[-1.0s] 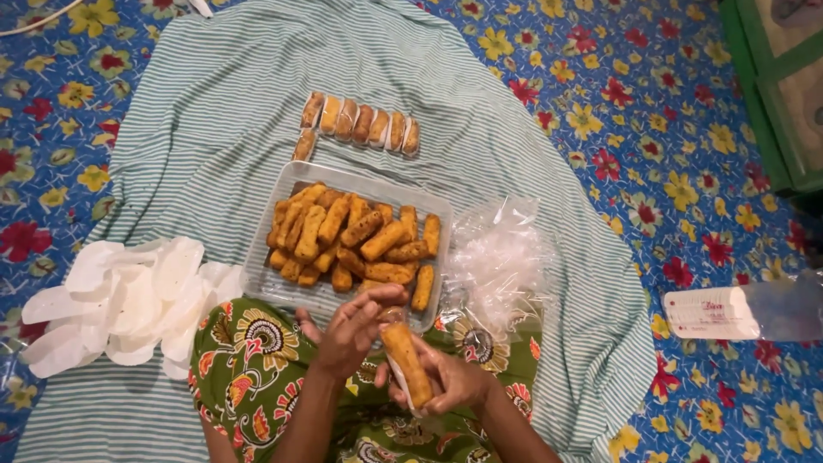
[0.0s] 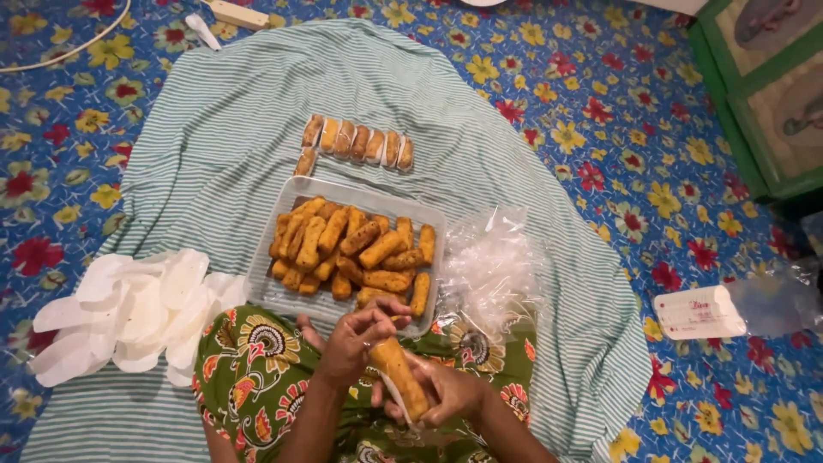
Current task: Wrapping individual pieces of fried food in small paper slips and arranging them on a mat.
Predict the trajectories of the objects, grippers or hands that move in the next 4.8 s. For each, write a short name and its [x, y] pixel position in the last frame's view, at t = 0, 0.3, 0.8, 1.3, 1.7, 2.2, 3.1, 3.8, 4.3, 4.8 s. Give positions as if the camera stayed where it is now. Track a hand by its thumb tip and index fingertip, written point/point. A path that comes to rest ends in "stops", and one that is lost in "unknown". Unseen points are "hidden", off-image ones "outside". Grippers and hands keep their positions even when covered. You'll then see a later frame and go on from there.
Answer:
fried food stick with paper slip in clear wrapper: [399, 378] [400, 388] [407, 390] [401, 379] [413, 354] [413, 350] [412, 357] [410, 369] [413, 369] [408, 363]
left hand: [389, 327]/[384, 340] [379, 319]/[389, 318] [392, 345]/[403, 347] [391, 325]/[390, 335] [373, 314]/[390, 320] [389, 320]/[390, 323] [389, 328]/[395, 319] [379, 322]/[382, 329] [392, 335]/[402, 324] [386, 325]/[386, 332]
right hand: [432, 423]/[372, 352] [434, 435]/[371, 355] [443, 437]/[379, 363] [429, 425]/[376, 358] [428, 396]/[388, 333] [429, 391]/[392, 327] [425, 402]/[392, 331] [427, 418]/[390, 346] [429, 418]/[392, 342] [427, 407]/[389, 340]

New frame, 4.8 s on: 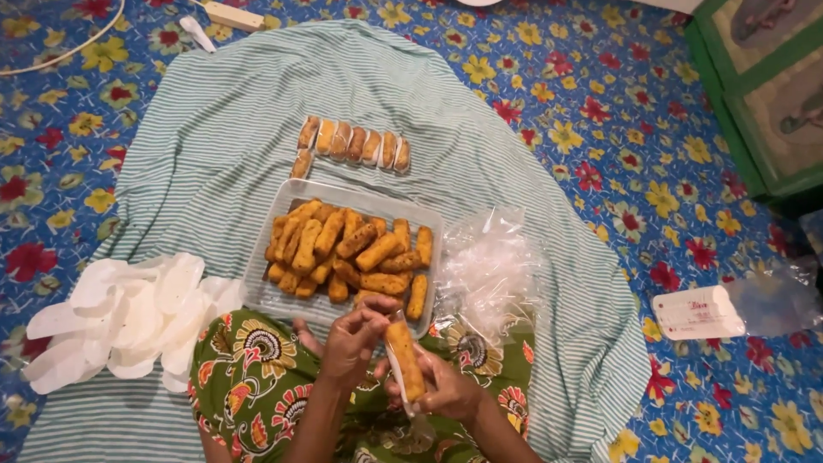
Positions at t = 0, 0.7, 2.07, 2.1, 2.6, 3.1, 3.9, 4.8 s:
fried food stick with paper slip in clear wrapper: [404, 361] [405, 352] [411, 367] [411, 367] [406, 371] [403, 381] [400, 374] [398, 380]
left hand: [382, 323]/[381, 330] [380, 319]/[385, 312] [388, 331]/[392, 332] [388, 331]/[391, 334] [379, 324]/[383, 323] [380, 332]/[392, 334] [381, 334]/[375, 338] [383, 338]/[381, 336]
right hand: [422, 405]/[384, 338] [416, 393]/[384, 331] [428, 413]/[392, 335] [429, 414]/[393, 335] [429, 418]/[387, 344] [425, 425]/[376, 361] [427, 413]/[376, 356] [426, 422]/[374, 359]

